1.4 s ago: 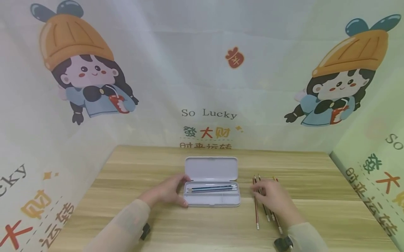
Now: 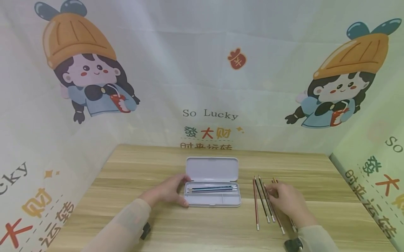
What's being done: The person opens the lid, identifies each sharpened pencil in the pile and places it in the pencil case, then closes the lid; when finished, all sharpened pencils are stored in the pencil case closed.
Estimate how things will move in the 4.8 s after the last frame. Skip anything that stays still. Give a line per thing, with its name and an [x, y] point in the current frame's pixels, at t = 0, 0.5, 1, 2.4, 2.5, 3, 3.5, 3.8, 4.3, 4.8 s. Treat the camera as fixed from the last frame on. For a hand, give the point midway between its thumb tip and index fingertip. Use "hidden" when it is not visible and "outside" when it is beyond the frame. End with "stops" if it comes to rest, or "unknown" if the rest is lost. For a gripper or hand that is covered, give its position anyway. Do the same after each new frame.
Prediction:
red sharpened pencil: [273, 207] [276, 207] [277, 205] [252, 197] [249, 196] [238, 191] [228, 187] [221, 186] [213, 189] [212, 189]
right hand: [258, 188] [259, 188] [258, 185] [233, 189] [231, 189] [222, 187] [213, 184] [207, 183] [200, 184] [199, 184]

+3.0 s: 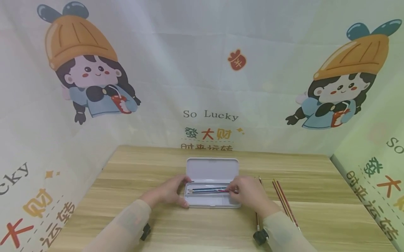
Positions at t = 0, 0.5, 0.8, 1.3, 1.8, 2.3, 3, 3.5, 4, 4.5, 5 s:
red sharpened pencil: [238, 192] [228, 188] [221, 187] [214, 190] stops
right hand: [222, 187] [213, 185] [207, 184] [201, 184] [199, 185] [206, 184] [224, 186] [234, 185] [246, 185] [252, 185] [254, 184]

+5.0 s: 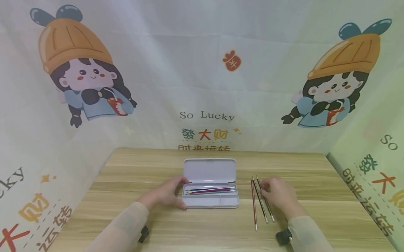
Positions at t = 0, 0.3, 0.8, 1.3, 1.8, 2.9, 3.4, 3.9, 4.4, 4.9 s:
black sharpened pencil: [266, 200] [266, 199] [267, 199] [266, 198] [263, 195] [241, 194] [231, 193] [223, 191] [216, 190] [210, 190]
right hand: [251, 184] [252, 184] [253, 185] [252, 185] [249, 183] [228, 188] [219, 189] [211, 188] [205, 185] [201, 186]

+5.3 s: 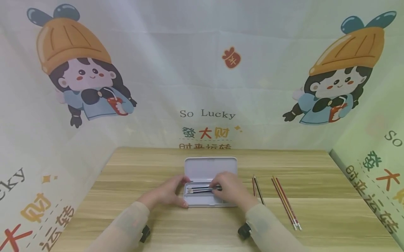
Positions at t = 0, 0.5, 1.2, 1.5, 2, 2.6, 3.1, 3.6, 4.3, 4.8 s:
black sharpened pencil: [262, 198] [262, 198] [262, 198] [262, 198] [266, 196] [268, 195] [263, 193] [256, 193] [236, 192] [223, 191]
right hand: [207, 184] [224, 183] [246, 184] [249, 185] [252, 183] [254, 182] [249, 181] [241, 183] [222, 186] [212, 185]

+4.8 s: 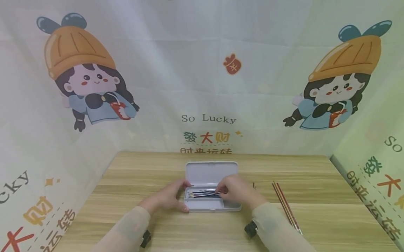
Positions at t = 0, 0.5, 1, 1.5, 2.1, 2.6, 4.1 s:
white hinged pencil case: [212, 187] [212, 187] [212, 187] [212, 187] [212, 187] [213, 188] [213, 199]
black sharpened pencil: [224, 195] [216, 193] [212, 193] [213, 193] [213, 193] [213, 193] hidden
right hand: [213, 189] [205, 188] [202, 188] [212, 175] [224, 164] [227, 167] [227, 197]

